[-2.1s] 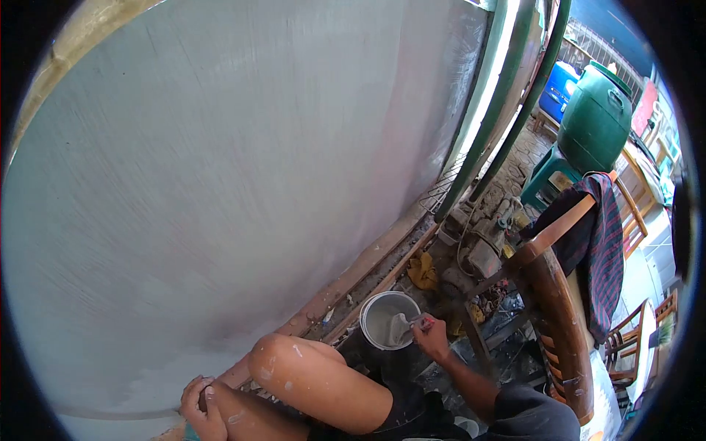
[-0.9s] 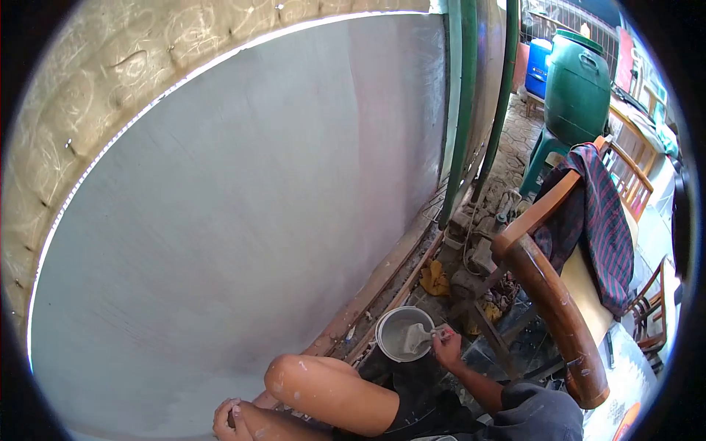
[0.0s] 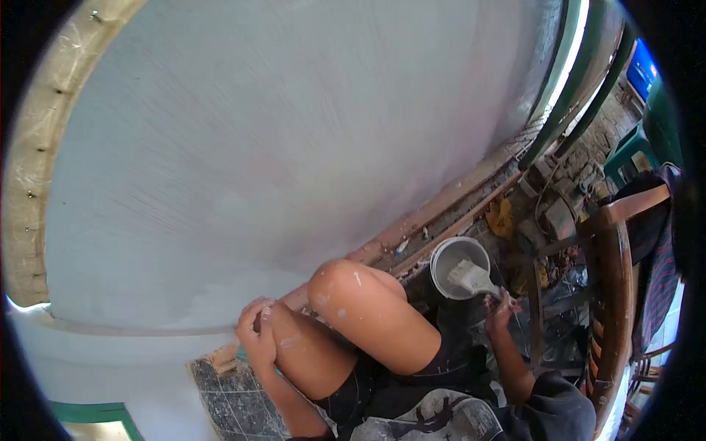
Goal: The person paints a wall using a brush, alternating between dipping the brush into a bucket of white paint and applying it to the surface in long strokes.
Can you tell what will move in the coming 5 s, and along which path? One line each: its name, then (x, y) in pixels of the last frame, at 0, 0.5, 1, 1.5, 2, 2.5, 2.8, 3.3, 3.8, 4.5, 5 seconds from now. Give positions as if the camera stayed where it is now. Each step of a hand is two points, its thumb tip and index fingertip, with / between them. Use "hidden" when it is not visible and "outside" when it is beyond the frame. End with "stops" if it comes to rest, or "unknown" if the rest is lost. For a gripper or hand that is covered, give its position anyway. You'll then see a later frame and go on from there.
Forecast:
wide paintbrush with red-tipped handle: (479, 282) (483, 284) (487, 285) (485, 280) (484, 288) (480, 291) (478, 289) (481, 287) (485, 288) (508, 194) outside
left hand: (267, 310)/(269, 304) (263, 312)/(266, 307) (265, 312)/(265, 306) (258, 320)/(257, 313) (262, 318)/(261, 311) stops
right hand: (507, 290)/(498, 288) (498, 286)/(494, 283) (503, 292)/(500, 289) (493, 283)/(490, 281) (498, 298)/(496, 295) (497, 304)/(491, 298) (496, 301)/(490, 297) (502, 299)/(497, 293) (499, 299)/(501, 298) (531, 210)/(529, 209) outside

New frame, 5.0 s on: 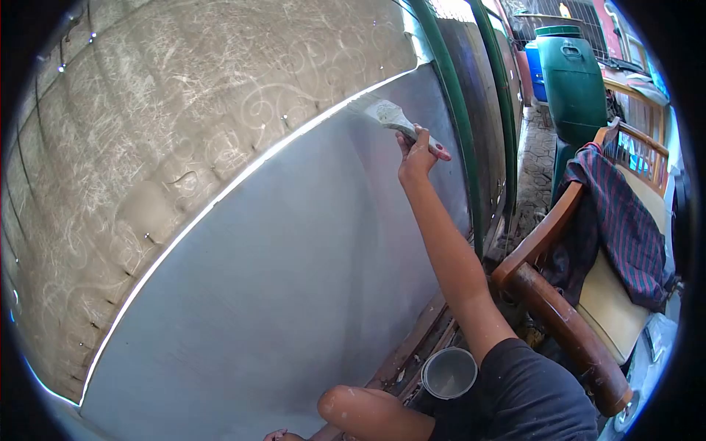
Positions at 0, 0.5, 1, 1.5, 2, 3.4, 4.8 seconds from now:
wide paintbrush with red-tipped handle: (399, 121) (399, 122) (389, 114) (406, 141) (412, 175) (419, 197) (413, 233)
right hand: (418, 127)/(416, 129) (414, 128)/(416, 131) (408, 121)/(406, 121) (425, 148)/(421, 148) (431, 181)/(425, 180) (445, 202)/(435, 201) (423, 230)/(424, 229)

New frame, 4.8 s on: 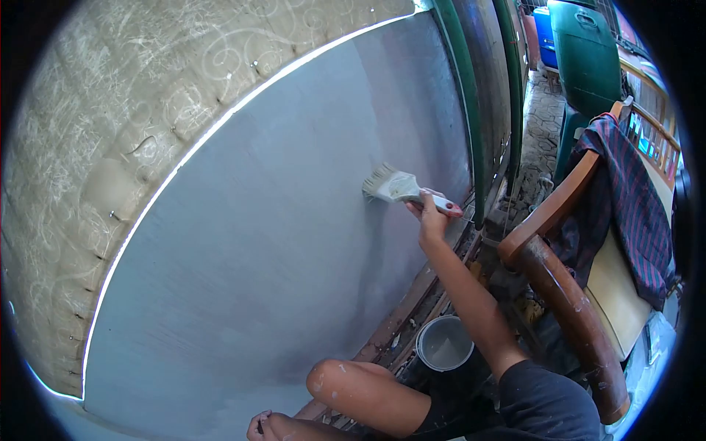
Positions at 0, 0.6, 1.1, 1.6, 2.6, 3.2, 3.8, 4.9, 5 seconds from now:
wide paintbrush with red-tipped handle: (408, 191) (407, 189) (379, 95) (424, 253) (436, 307) (438, 339) (470, 333) (440, 339) (436, 339)
left hand: (263, 418)/(267, 414) (266, 412)/(271, 409) (268, 410)/(271, 408) (265, 413)/(268, 410) (262, 419)/(266, 414) (261, 419)/(265, 414) (268, 405)/(274, 401) (273, 398)/(278, 396) (272, 398)/(277, 396)
right hand: (420, 188)/(421, 186) (422, 189)/(422, 187) (399, 95)/(400, 92) (430, 243)/(433, 243) (445, 307)/(444, 298) (439, 343)/(442, 342) (483, 329)/(482, 325) (440, 346)/(441, 339) (435, 346)/(437, 340)

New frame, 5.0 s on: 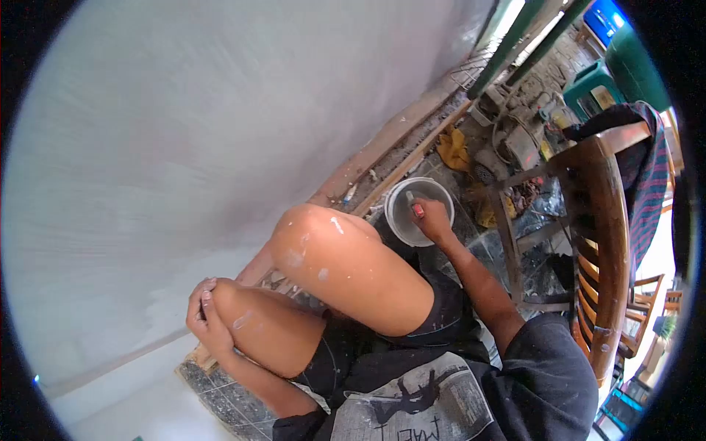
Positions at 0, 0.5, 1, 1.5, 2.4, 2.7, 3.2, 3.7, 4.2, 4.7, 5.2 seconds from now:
wide paintbrush with red-tipped handle: (415, 205) (453, 215) (467, 234) (464, 233) hidden hidden hidden hidden hidden hidden (459, 230)
left hand: (206, 292)/(213, 285) (202, 308)/(203, 302) (200, 316)/(201, 310) (201, 324)/(200, 317) (198, 331)/(195, 321) (197, 339)/(198, 328) (201, 362)/(199, 352) (200, 368)/(200, 360) (196, 350)/(196, 341) (206, 341)/(205, 332) (205, 339)/(208, 328)
right hand: (413, 214)/(416, 207) (464, 215)/(464, 209) (477, 237)/(474, 227) (476, 240)/(474, 234) (296, 198)/(294, 190) (283, 209)/(281, 201) (286, 223)/(284, 214) (321, 218)/(319, 210) (355, 215)/(353, 207) (420, 225)/(418, 218) (472, 237)/(471, 230)

